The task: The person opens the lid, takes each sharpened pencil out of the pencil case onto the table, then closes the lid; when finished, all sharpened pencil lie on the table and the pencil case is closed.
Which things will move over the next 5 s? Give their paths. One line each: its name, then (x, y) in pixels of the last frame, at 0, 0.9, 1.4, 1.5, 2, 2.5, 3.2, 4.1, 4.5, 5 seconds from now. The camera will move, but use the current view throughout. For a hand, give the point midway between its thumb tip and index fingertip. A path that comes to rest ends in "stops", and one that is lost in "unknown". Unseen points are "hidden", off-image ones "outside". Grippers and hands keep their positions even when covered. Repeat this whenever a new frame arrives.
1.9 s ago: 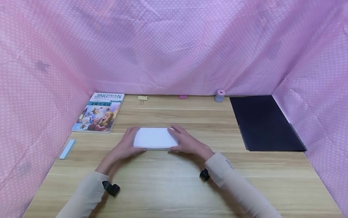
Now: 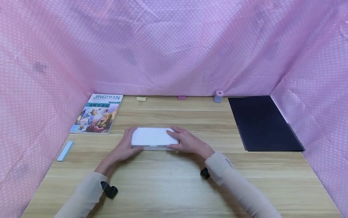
white pencil case: (156, 137) (155, 130) stops
red and silver striped pencil: hidden hidden hidden hidden (155, 135) (176, 131) (204, 129) stops
right hand: (165, 139) (177, 118) (163, 136) (163, 137) (164, 137) (184, 132) (215, 131) (215, 129) (191, 129) (164, 141)

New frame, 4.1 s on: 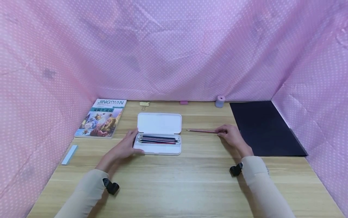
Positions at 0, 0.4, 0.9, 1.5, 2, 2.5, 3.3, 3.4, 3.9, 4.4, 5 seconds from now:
orange-brown pencil: hidden hidden hidden (161, 139) (191, 135) (208, 138) stops
right hand: (216, 133) (194, 132) (166, 145) (171, 142) (200, 138) (218, 139) (218, 138) (218, 138) (218, 138) (212, 135) (169, 144)

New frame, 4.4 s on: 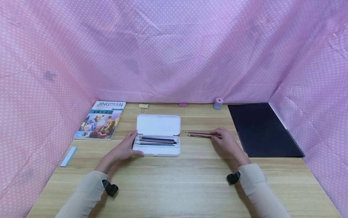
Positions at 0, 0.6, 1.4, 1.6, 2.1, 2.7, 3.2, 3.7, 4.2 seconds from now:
dark blue pencil: hidden hidden hidden (160, 141) (177, 140) (207, 141) stops
right hand: (210, 136) (168, 145) (166, 146) (165, 145) (185, 141) (216, 144) (218, 144) (218, 144) (212, 140)

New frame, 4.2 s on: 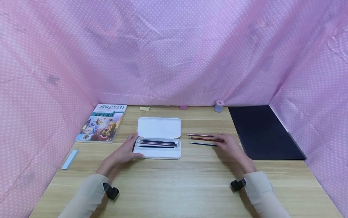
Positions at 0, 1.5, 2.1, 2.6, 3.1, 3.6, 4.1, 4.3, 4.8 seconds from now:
black pencil: hidden (159, 144) (161, 141) (190, 140) (210, 149) stops
right hand: (212, 142) (165, 148) (168, 143) (197, 143) (217, 150) (219, 152) (212, 147) (198, 143) (166, 149)

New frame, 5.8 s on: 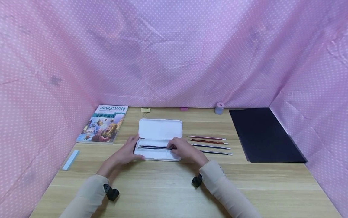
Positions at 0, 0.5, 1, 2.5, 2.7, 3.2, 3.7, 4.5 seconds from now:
dark blue pencil: (159, 147) (166, 145) (198, 147) (212, 157) stops
dark teal pencil: hidden hidden hidden hidden hidden hidden (160, 148) (186, 148)
right hand: (167, 151) (174, 148) (207, 151) (199, 147) (182, 144) (163, 148) (164, 150) (192, 151)

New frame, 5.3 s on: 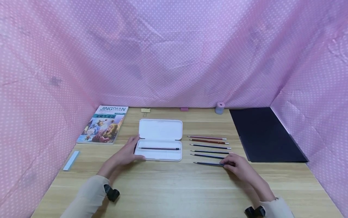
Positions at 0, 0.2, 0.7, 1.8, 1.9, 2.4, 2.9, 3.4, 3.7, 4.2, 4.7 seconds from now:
maroon striped pencil: (159, 148) (159, 148) (159, 148) (159, 148) (159, 148) (159, 148) (159, 148) (168, 146) (189, 147) (214, 163) (216, 172)
right hand: (222, 166) (221, 167) (222, 166) (186, 151) (178, 149) (163, 149) (165, 151) (176, 149) (195, 152) (222, 167) (225, 175)

